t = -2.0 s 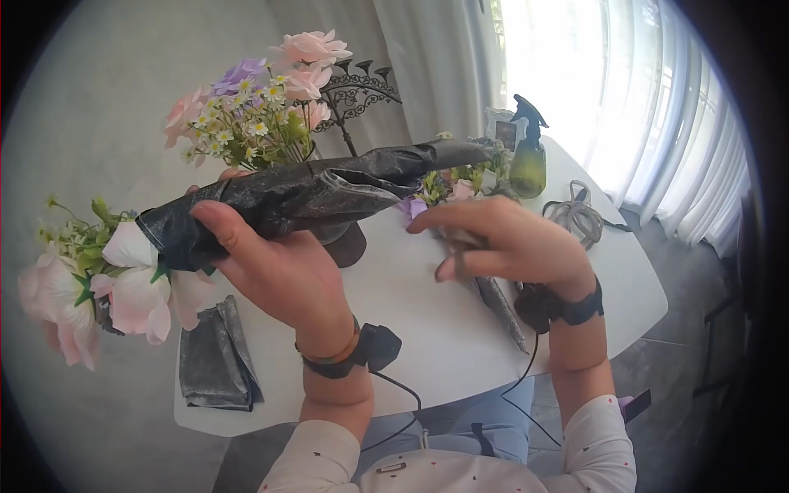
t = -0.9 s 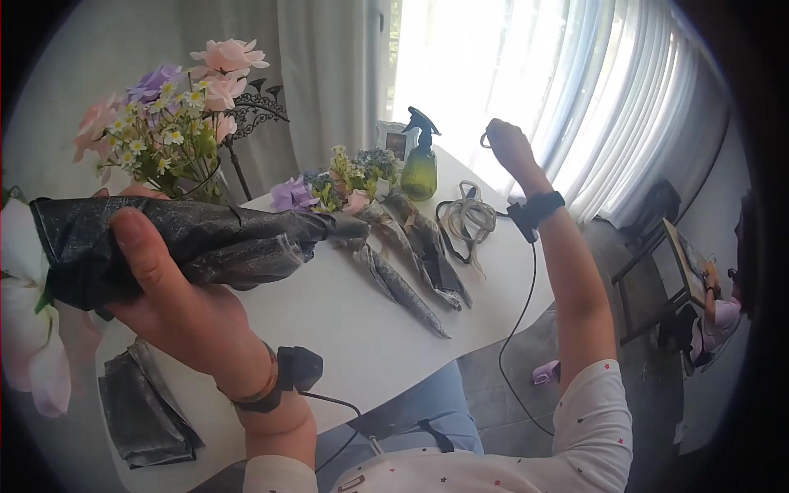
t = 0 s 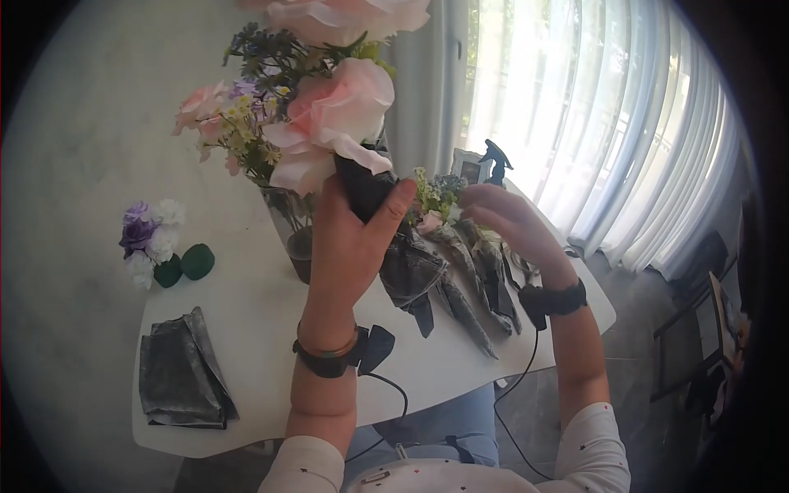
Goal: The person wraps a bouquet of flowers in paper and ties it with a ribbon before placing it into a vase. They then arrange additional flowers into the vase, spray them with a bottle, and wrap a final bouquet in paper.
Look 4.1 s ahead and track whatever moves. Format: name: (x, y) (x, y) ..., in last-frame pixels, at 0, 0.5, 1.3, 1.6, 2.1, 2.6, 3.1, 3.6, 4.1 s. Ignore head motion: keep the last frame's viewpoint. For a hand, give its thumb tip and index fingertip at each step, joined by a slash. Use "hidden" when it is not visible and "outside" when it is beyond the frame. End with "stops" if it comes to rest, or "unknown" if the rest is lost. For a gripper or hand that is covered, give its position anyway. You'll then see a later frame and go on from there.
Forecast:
dark wrapping paper sheet: (397, 240) (476, 218) (472, 225) (465, 227) (467, 231) (411, 250) (440, 288) (416, 277) (449, 251)
pink rose stem: (339, 92) (387, 55) (441, 85) (480, 116) (490, 125) (493, 105) (524, 132) (514, 132) (522, 133)
white daisy sprig: hidden hidden (485, 84) (452, 120) (491, 153) (515, 129) hidden hidden hidden
blue daisy sprig: (274, 55) (338, 51) (424, 84) (451, 98) (515, 148) (535, 145) (550, 167) (548, 172) (549, 159)
left hand: (409, 181)/(375, 170) (384, 214)/(378, 180) (391, 217)/(394, 200) (396, 224)/(399, 206) (358, 229)/(360, 212) (376, 237)/(357, 204) (405, 246)/(394, 213) (378, 212)/(366, 180) (367, 225)/(365, 208)
right hand: (476, 214)/(463, 197) (430, 220)/(420, 203) (423, 224)/(409, 206) (437, 222)/(424, 208) (441, 231)/(435, 209) (450, 233)/(449, 206) (471, 230)/(453, 223) (460, 233)/(447, 228) (481, 218)/(481, 206)

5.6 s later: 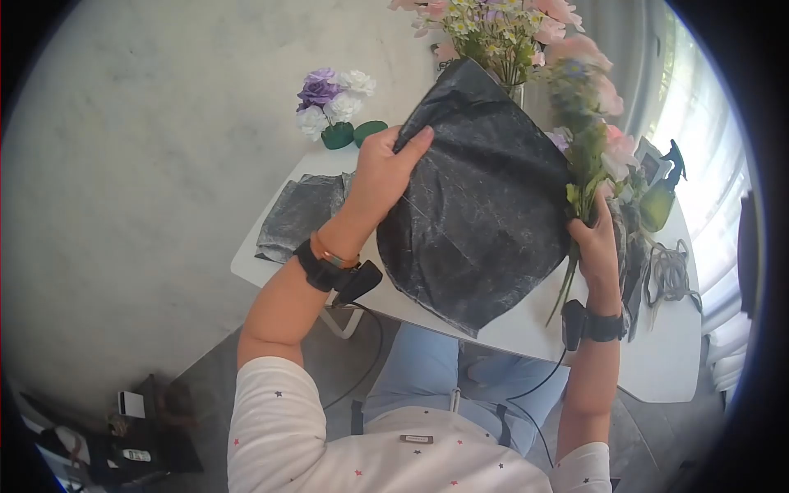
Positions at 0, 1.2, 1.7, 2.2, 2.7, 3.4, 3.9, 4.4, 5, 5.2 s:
dark wrapping paper sheet: (475, 203) (310, 219) (296, 218) stops
pink rose stem: (604, 123) (640, 126) (657, 137) (674, 155) (680, 177) hidden outside outside (483, 28) (479, 32)
white daisy sprig: (582, 145) (616, 142) (631, 135) (652, 121) (567, 50) outside outside outside outside outside
blue daisy sprig: (572, 96) (622, 101) (639, 99) (651, 108) (527, 19) outside outside outside outside outside
left hand: (428, 132)/(430, 140) (281, 222)/(270, 201) (436, 177)/(435, 170) (588, 209)/(587, 230) (557, 162)/(536, 161) (510, 74)/(466, 61) (481, 53)/(475, 46) (475, 55)/(471, 46) (469, 64)/(462, 46) (426, 66)/(425, 68)
right hand: (571, 220)/(576, 182) (593, 206)/(598, 178) (616, 191)/(609, 175) (630, 187)/(623, 172) (634, 188)/(619, 181) (669, 80)/(658, 71) (532, 0)/(528, 5) (488, 45)/(485, 43) (493, 75)/(491, 72) (490, 78)/(494, 75)

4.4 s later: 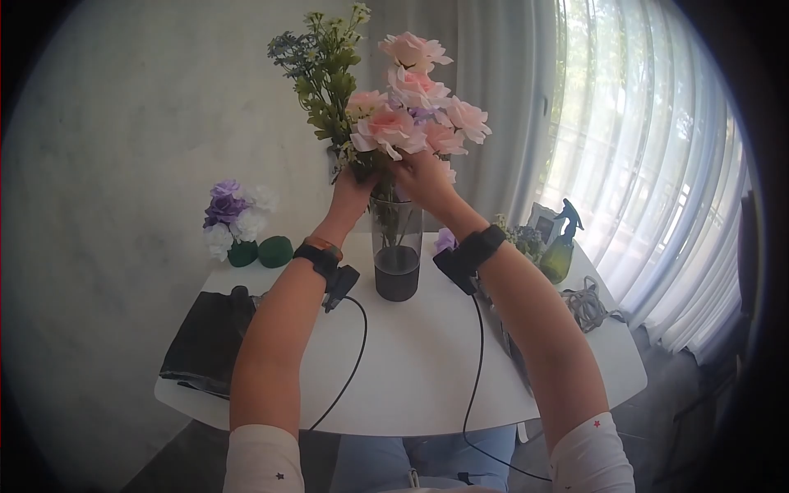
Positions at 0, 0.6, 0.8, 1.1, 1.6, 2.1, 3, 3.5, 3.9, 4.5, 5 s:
pink rose stem: (401, 105) (387, 144) (382, 147) (387, 149) (358, 143) stops
white daisy sprig: (335, 80) (330, 83) (283, 100) (273, 87) (524, 105) (543, 80) (404, 141) (390, 157) (375, 149) stops
blue daisy sprig: (306, 71) (298, 74) (251, 100) (239, 86) (332, 88) (375, 93) (298, 106) (306, 119) (459, 133) (566, 100) (418, 115)
left hand: (379, 173)/(374, 162) (373, 184)/(366, 165) (332, 188)/(331, 188) (304, 194)/(319, 199) (428, 217)/(414, 215) (404, 193)/(374, 177) (372, 183)/(354, 180) (371, 211)/(376, 216) (443, 241)/(442, 240) (409, 191)/(356, 175) (386, 185)/(366, 170)
right hand: (393, 165)/(389, 162) (395, 193)/(393, 189) (392, 195)/(395, 190) (388, 201)/(393, 200) (457, 187)/(448, 155) (479, 121)/(481, 112) (401, 181)/(410, 163) (404, 200)/(399, 188) (462, 220)/(446, 204) (522, 140)/(530, 140) (416, 175)/(420, 173)

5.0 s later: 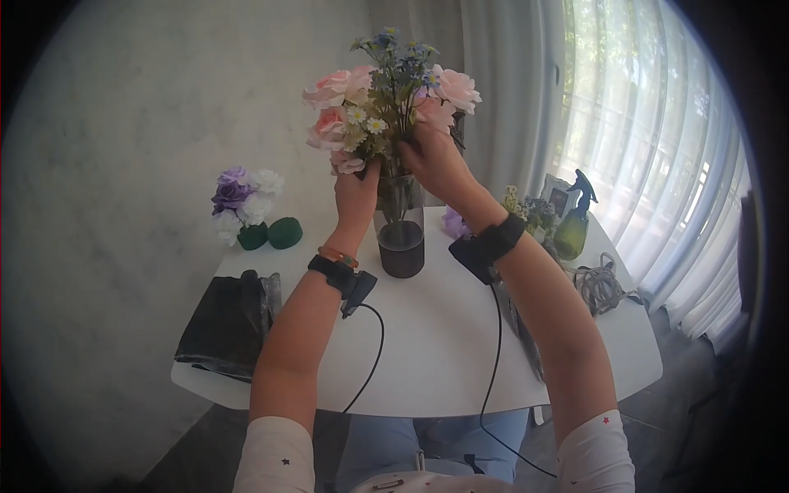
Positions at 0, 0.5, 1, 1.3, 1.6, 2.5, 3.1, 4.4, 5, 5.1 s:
blue daisy sprig: (401, 86) (396, 110) (386, 132) (395, 143) stops
purple bouquet in silver paper: (493, 281) (493, 281) (493, 281) (493, 281) (493, 281) (471, 279) (471, 285) (470, 281) (480, 284) (479, 280)
sheer gray-beige ribbon: hidden hidden hidden hidden (508, 281) (470, 279) (474, 273) (483, 269) (487, 281) (485, 270)
left hand: (378, 160)/(358, 147) (374, 162)/(357, 153) (371, 165)/(356, 155) (373, 162)/(346, 153) (374, 175)/(340, 179) (476, 275)/(473, 280) (463, 268)/(481, 276) (464, 269)/(476, 276) (480, 280)/(490, 277) (477, 270)/(491, 273)
right hand: (404, 148)/(410, 146) (395, 151)/(404, 145) (395, 173)/(396, 158) (430, 181)/(429, 160) (505, 237)/(509, 238) (488, 280)/(484, 279) (491, 278)/(493, 279) (506, 267)/(502, 269) (491, 285)/(491, 284) (496, 276)/(495, 277)

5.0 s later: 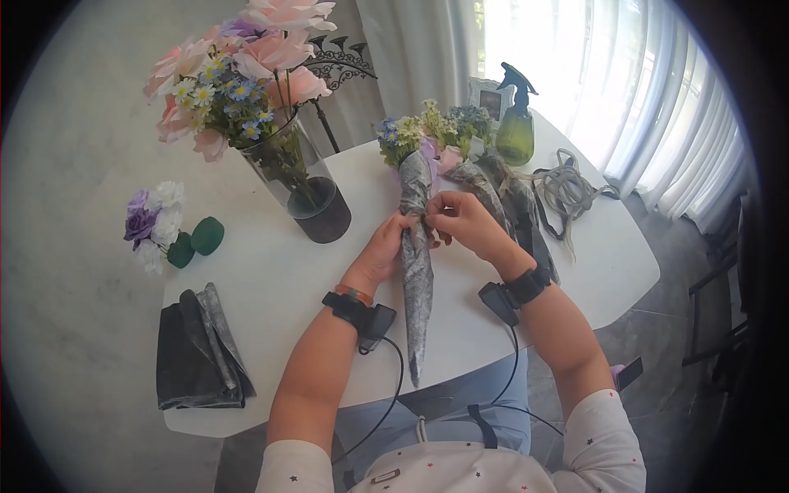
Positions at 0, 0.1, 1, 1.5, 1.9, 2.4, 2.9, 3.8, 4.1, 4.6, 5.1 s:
purple bouquet in silver paper: (414, 228) (410, 224) (438, 194) (272, 251) (105, 287) (84, 345) (77, 360) (64, 353) (59, 346) (49, 354) (66, 343)
sheer gray-beige ribbon: (422, 222) (415, 209) (454, 235) (389, 210) (307, 242) (272, 236) (240, 255) (300, 223) (323, 239) (409, 199) (251, 235)
left hand: (417, 220)/(428, 212) (408, 210)/(428, 207) (442, 216)/(451, 193) (277, 223)/(309, 174) (234, 191)/(225, 176) (145, 208)/(181, 191) (103, 238)/(137, 235) (133, 212)/(160, 192) (123, 231)/(139, 210) (139, 214)/(151, 196) (110, 237)/(134, 211)
right hand: (430, 223)/(431, 222) (433, 210)/(432, 213) (453, 182)/(439, 193) (453, 219)/(420, 215) (500, 257)/(494, 298) (435, 343)/(442, 348) (582, 218)/(575, 261) (531, 182)/(515, 183) (440, 311)/(430, 310) (640, 234)/(602, 203) (452, 273)/(447, 264)

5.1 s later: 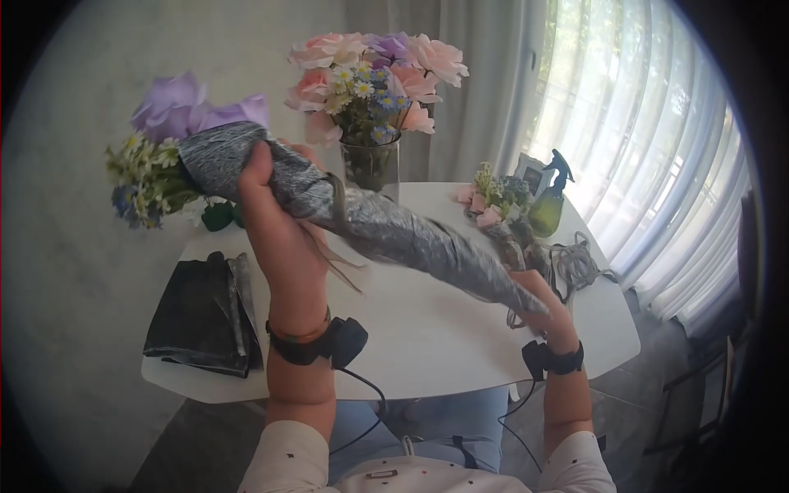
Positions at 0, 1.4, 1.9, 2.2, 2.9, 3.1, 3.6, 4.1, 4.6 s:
purple bouquet in silver paper: (290, 185) (444, 210) (393, 186) (424, 214) (389, 230) (406, 226) (430, 200) (444, 203) (440, 197)
sheer gray-beige ribbon: (345, 216) (486, 293) (496, 273) (518, 309) (522, 305) (505, 276) (591, 273) (644, 273) (585, 244)
left hand: (262, 149)/(292, 142) (471, 247)/(469, 236) (434, 218)/(441, 203) (474, 273)/(500, 246) (433, 278)/(433, 240) (456, 296)/(455, 255) (465, 247)/(469, 224) (471, 234)/(464, 222) (471, 229)/(471, 243)
right hand: (498, 291)/(492, 286) (463, 292)/(478, 297) (510, 263)/(503, 284) (508, 287)/(507, 313) (503, 299)/(506, 308) (505, 254)/(506, 244) (622, 258)/(601, 264) (664, 254)/(653, 259) (590, 233)/(595, 240)

